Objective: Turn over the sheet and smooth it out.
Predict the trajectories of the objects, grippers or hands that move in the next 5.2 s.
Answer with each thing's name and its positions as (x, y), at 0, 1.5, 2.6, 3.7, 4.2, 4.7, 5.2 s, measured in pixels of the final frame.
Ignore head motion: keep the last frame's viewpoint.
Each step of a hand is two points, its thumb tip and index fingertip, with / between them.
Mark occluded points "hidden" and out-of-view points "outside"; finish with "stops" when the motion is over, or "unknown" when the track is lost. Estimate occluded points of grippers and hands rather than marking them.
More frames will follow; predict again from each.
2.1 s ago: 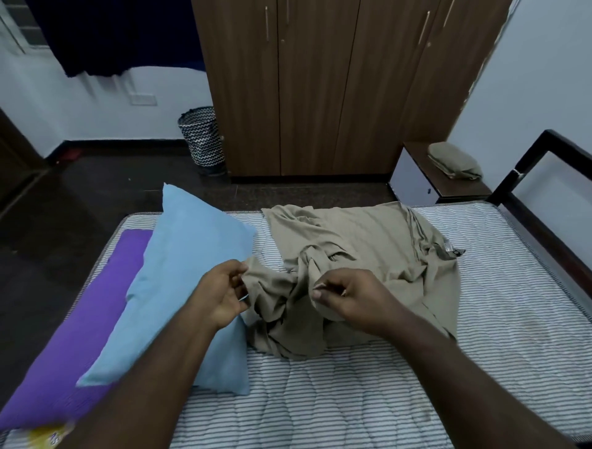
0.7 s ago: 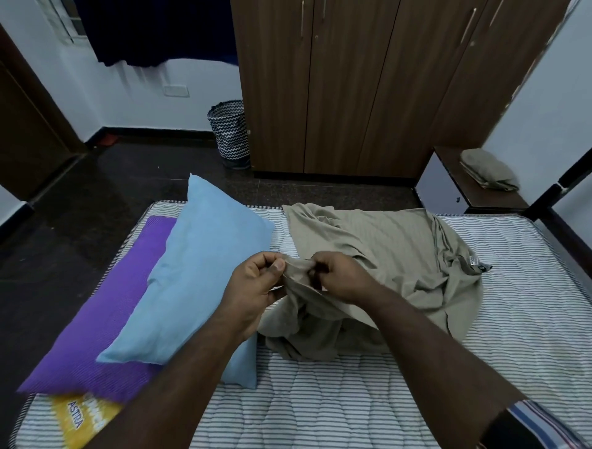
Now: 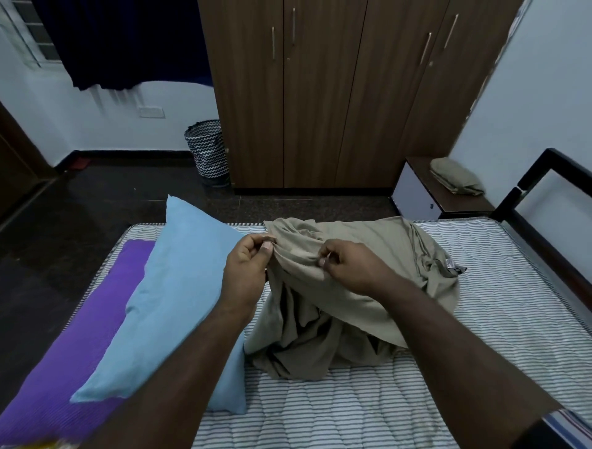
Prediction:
large khaki bed sheet: (350, 296) (356, 305) (443, 272) (424, 298) (406, 306) (401, 306) (388, 309)
left hand: (267, 245)/(276, 241) (362, 276)/(364, 271) (407, 291)/(388, 292) (438, 252)/(440, 244) (427, 241)/(430, 238) (355, 225)/(357, 235) (345, 277)/(360, 256)
right hand: (321, 258)/(318, 259) (386, 256)/(384, 252) (590, 165)/(585, 159) (503, 215)/(503, 208) (458, 232)/(469, 236) (499, 235)/(500, 237) (474, 239)/(465, 223)

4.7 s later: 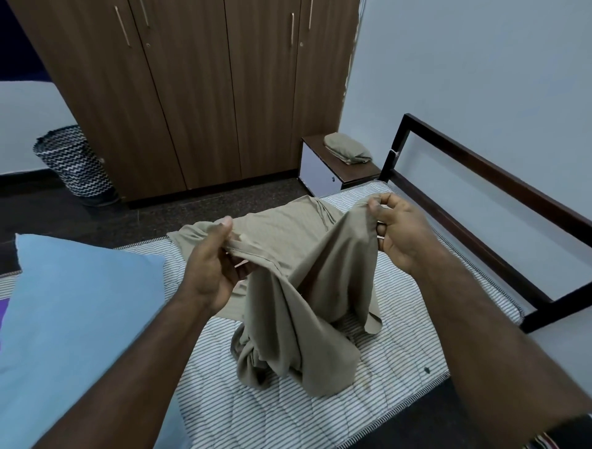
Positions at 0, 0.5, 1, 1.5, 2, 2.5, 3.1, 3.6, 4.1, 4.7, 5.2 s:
large khaki bed sheet: (301, 292) (291, 298) (286, 301) (284, 302) (287, 301) (287, 299) (285, 289) (287, 305) (282, 310) (352, 288) (375, 278)
left hand: (238, 223)/(244, 233) (243, 279)/(254, 253) (242, 278)/(256, 244) (249, 254)/(254, 243) (238, 242)/(245, 238) (245, 248)/(250, 245) (191, 194)/(197, 184) (265, 218)/(273, 216) (257, 293)/(261, 281) (367, 292)/(352, 292) (333, 268)/(341, 265)
right hand: (368, 201)/(368, 204) (350, 210)/(338, 197) (306, 232)/(297, 221) (268, 276)/(282, 274) (334, 232)/(313, 226) (335, 222)/(321, 212) (336, 205)/(333, 185) (271, 234)/(280, 236) (319, 255)/(311, 255) (416, 231)/(410, 232) (433, 256)/(435, 250)

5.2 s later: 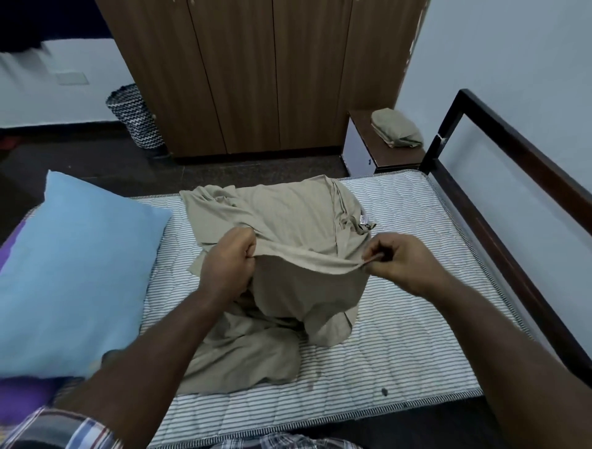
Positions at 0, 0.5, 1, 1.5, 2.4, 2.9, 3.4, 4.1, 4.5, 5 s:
large khaki bed sheet: (282, 278) (279, 278) (260, 277) (262, 261) (249, 269) (252, 269) (246, 256) (249, 234) (242, 133) (232, 154)
left hand: (244, 256)/(247, 254) (237, 268)/(242, 258) (273, 220)/(280, 220) (247, 253)/(247, 253) (237, 216)/(244, 213) (205, 253)/(217, 240) (219, 202)/(227, 193) (170, 230)/(183, 230) (107, 77)/(109, 87) (87, 57)/(96, 73)
right hand: (370, 270)/(367, 262) (391, 226)/(393, 222) (315, 222)/(323, 212) (407, 133)/(394, 143) (305, 190)/(324, 147) (290, 172)/(296, 192) (256, 212)/(276, 158) (298, 130)/(274, 139) outside (345, 12)/(334, 26)

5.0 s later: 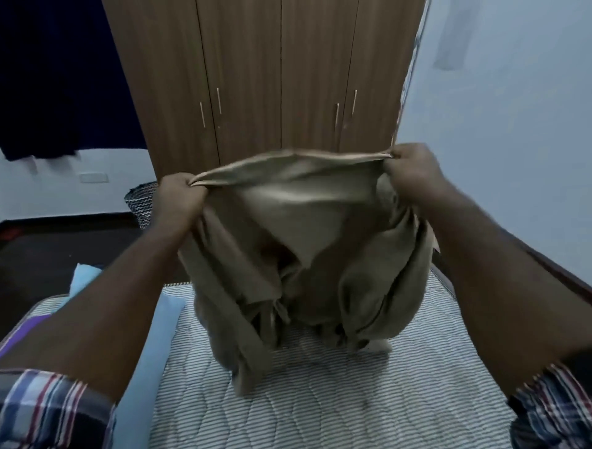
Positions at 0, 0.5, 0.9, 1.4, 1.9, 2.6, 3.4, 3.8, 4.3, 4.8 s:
large khaki bed sheet: (305, 255) (306, 278) (305, 311) (303, 325) (310, 328) (316, 322) (313, 337) (323, 332) (325, 335) (315, 336)
left hand: (200, 187)/(206, 198) (208, 191)/(216, 191) (265, 243)/(273, 240) (272, 269)/(281, 259) (264, 274)/(273, 274) (220, 296)/(234, 277) (242, 312)/(255, 296) (213, 295)/(223, 289) (216, 279)/(224, 277) (245, 261)/(257, 267)
right hand: (391, 165)/(381, 171) (411, 167)/(405, 174) (348, 244)/(356, 220) (321, 243)/(322, 258) (316, 267)/(326, 229) (360, 236)/(366, 255) (322, 279)/(332, 295) (358, 260)/(370, 280) (373, 272)/(375, 284) (320, 291)/(313, 286)

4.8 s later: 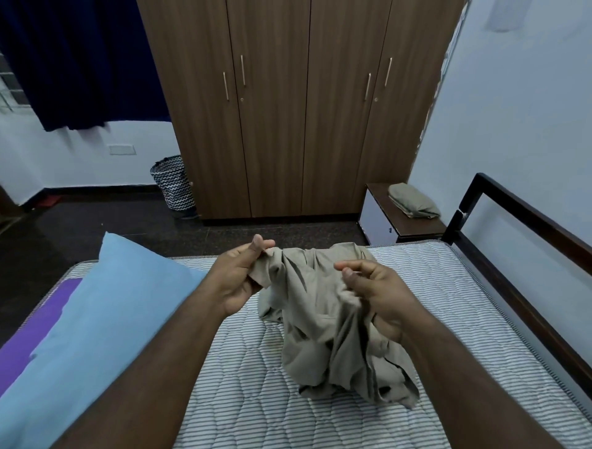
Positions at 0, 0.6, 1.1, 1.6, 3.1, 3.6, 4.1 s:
large khaki bed sheet: (333, 322) (319, 327) (313, 329) (307, 332) (324, 332) (325, 333) (322, 327)
left hand: (263, 239)/(275, 246) (282, 290)/(290, 288) (292, 279)/(299, 282) (286, 293)/(297, 291) (279, 282)/(283, 294) (288, 282)/(294, 283) (291, 275)/(295, 277)
right hand: (341, 275)/(334, 269) (326, 292)/(325, 274) (308, 293)/(300, 276) (291, 290)/(293, 287) (307, 301)/(304, 305) (306, 282)/(304, 289) (308, 279)/(301, 272)

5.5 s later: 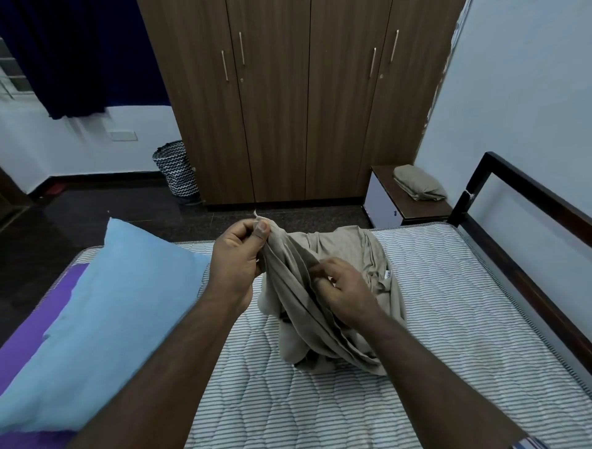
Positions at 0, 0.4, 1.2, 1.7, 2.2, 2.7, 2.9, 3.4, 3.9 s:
large khaki bed sheet: (319, 298) (320, 296) (318, 272) (309, 261) (321, 291) (318, 291) (318, 284) (317, 285) (313, 278)
left hand: (265, 224)/(273, 227) (240, 224)/(248, 227) (222, 158)/(231, 169) (200, 165)/(215, 171) (318, 208)/(316, 211) (289, 189)/(295, 193) (276, 182)/(281, 190) (285, 187)/(290, 189) (253, 185)/(260, 186)
right hand: (317, 280)/(308, 274) (343, 260)/(334, 260) (356, 209)/(345, 207) (356, 159)/(342, 155) (319, 202)/(313, 192) (346, 243)/(333, 235) (364, 217)/(357, 207) (316, 235)/(310, 225) (353, 220)/(342, 214)

